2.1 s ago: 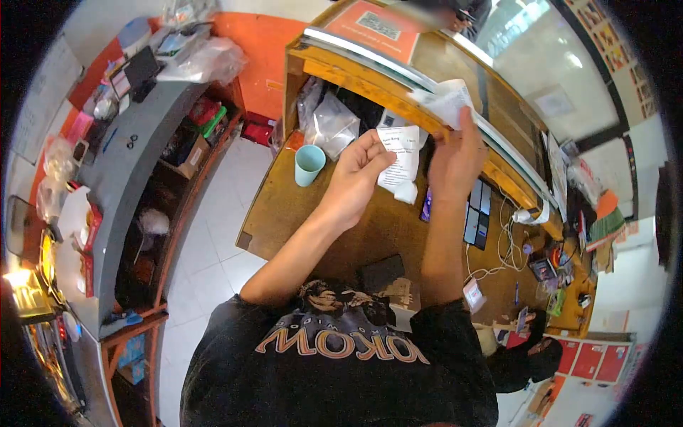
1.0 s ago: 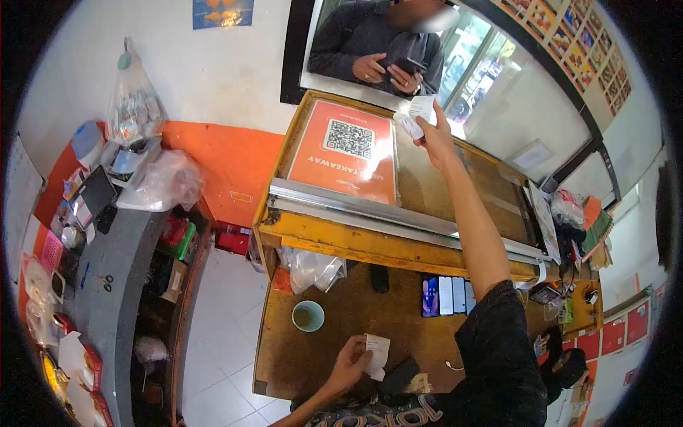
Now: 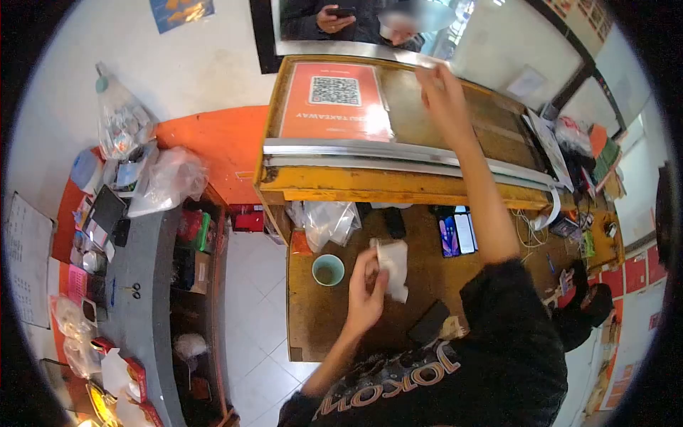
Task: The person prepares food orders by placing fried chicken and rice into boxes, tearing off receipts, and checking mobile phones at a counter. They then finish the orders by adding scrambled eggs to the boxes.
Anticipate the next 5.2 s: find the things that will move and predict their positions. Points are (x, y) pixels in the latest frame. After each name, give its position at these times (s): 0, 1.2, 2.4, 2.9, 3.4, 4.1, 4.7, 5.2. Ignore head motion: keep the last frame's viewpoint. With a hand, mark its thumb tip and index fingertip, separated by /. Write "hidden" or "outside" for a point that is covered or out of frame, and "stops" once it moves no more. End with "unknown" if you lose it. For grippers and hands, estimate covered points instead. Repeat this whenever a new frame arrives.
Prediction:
white printed order slip: (393, 268) (472, 199) (480, 182) hidden hidden hidden hidden hidden
left hand: (388, 270)/(382, 248) (359, 394)/(346, 391) outside outside unknown
right hand: (416, 81)/(421, 74) (471, 188)/(473, 172) (444, 217)/(463, 204) (460, 172)/(463, 159) unknown

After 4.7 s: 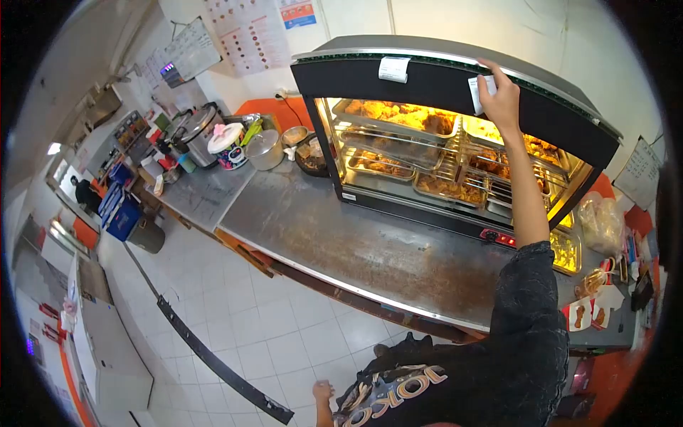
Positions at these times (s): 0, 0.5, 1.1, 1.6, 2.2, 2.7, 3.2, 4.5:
white printed order slip: (481, 93) (472, 81) (429, 69) hidden hidden hidden hidden hidden
left hand: (328, 381)/(329, 381) (320, 354)/(322, 357) (291, 334)/(291, 334) (279, 294)/(278, 296) (238, 294)/(239, 297) (189, 294)/(191, 297) (172, 278)/(174, 281) (159, 108)/(160, 104)
right hand: (482, 79)/(484, 61) (470, 76)/(471, 57) (432, 72)/(439, 56) (436, 82)/(450, 71) (303, 118)/(312, 111) (180, 225)/(183, 223) (150, 190)/(152, 189) (141, 100)/(140, 99)

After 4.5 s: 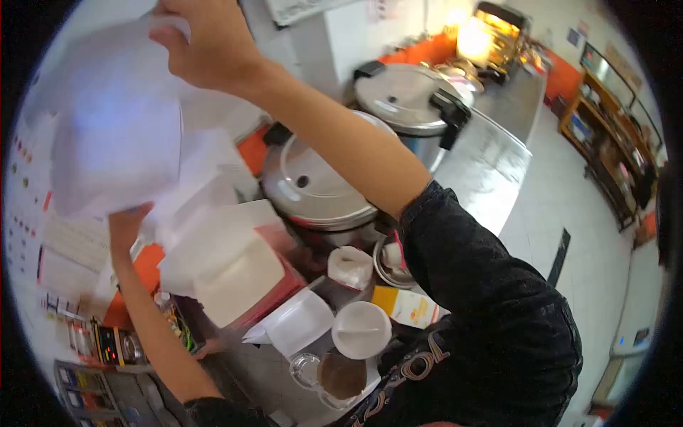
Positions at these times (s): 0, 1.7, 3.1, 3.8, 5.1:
red and white takeaway box: (112, 133) (454, 200) (454, 200) (472, 203) (532, 109)
large steel rice cooker lid: (406, 96) hidden (419, 102) (425, 84) (425, 84)
paper-wrapped rice ball: hidden hidden (534, 204) (548, 197) (528, 111)

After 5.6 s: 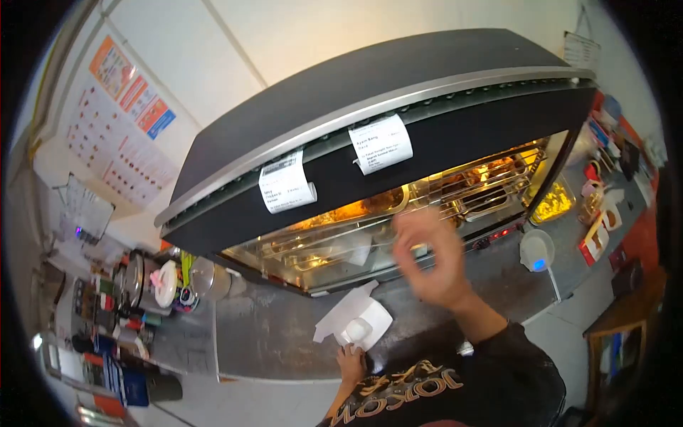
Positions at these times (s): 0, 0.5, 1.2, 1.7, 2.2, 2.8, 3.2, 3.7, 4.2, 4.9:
white printed order slip: (381, 144) (378, 150) (379, 161) (377, 162) (376, 160) (376, 159) (376, 160) (376, 159) (372, 151) (372, 151)
red and white takeaway box: (359, 319) (356, 320) (356, 319) (355, 321) (356, 319) (356, 318) (357, 318) (357, 319) (361, 322) (349, 332)
left hand: (363, 355)/(361, 350) (366, 357)/(362, 352) (366, 357)/(362, 351) (368, 357)/(362, 351) (367, 334)/(351, 323) (368, 337)/(352, 326) (369, 339)/(355, 328) (369, 341)/(358, 331) (367, 336)/(354, 326) (334, 350)/(326, 339)
right hand: (392, 257)/(394, 234) (395, 179)/(406, 151) (395, 182)/(414, 175) (390, 182)/(408, 169) (390, 185)/(409, 169) (393, 182)/(411, 166) (395, 178)/(413, 161) (395, 178)/(413, 161) (401, 200)/(429, 165) (237, 328)/(233, 320)

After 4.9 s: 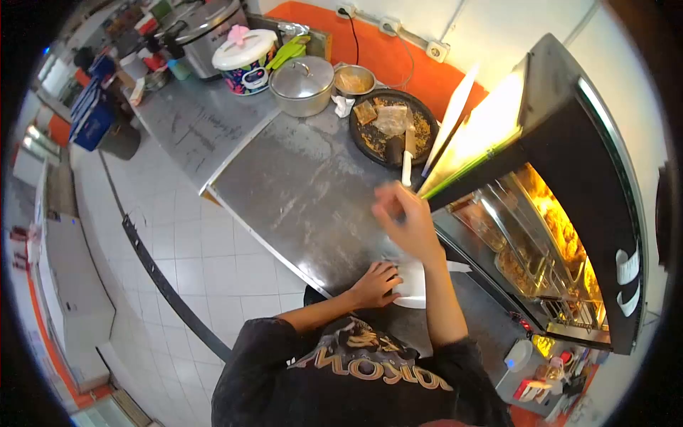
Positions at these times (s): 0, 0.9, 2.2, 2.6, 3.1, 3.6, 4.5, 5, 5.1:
red and white takeaway box: (412, 283) (427, 279) stops
food warmer sliding glass door: (512, 235) (512, 235) (512, 235) (531, 240) (542, 273) (570, 303) stops
left hand: (397, 293)/(401, 277) (350, 181)/(346, 171) (479, 277)/(478, 254) (486, 231)/(472, 208) (518, 290)/(522, 262) (424, 329)/(431, 325) (390, 321)/(398, 314) (387, 318)/(392, 311) (387, 318)/(392, 311)
right hand: (382, 209)/(387, 196) (349, 129)/(351, 140) (490, 352)/(485, 331) (479, 352)/(469, 337) (503, 345)/(509, 324) (515, 227)/(524, 218) (525, 235)/(525, 235) (522, 243)/(534, 242) (518, 242)/(529, 241)

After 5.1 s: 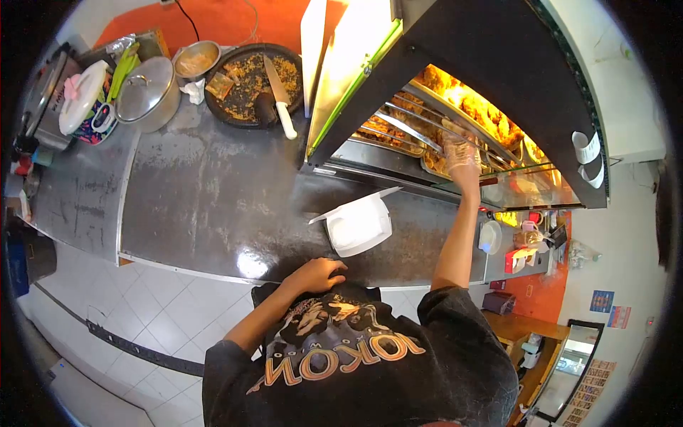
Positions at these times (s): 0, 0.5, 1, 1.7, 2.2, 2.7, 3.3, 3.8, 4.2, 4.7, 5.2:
piece of fried chicken: hidden hidden hidden (447, 146) (406, 173) (240, 81) (246, 93) stops
dark stone pestle: (265, 108) (265, 108) (265, 108) (265, 108) (265, 108) (261, 107) (258, 105) (253, 56) (258, 51) (237, 66) (246, 81)
left hand: (344, 280)/(345, 269) (347, 285)/(347, 273) (353, 279)/(353, 268) (342, 280)/(342, 269) (317, 279)/(318, 269) (288, 269)/(287, 258) (282, 262)/(281, 252) stops
right hand: (442, 147)/(455, 140) (427, 149)/(430, 137) (449, 150)/(460, 142) (455, 153)/(464, 146) (420, 194)/(410, 170) (248, 81)/(249, 75) (252, 109)/(258, 98) (243, 75)/(254, 60) (249, 65)/(259, 55) (233, 76)/(244, 58) (240, 82)/(251, 67)

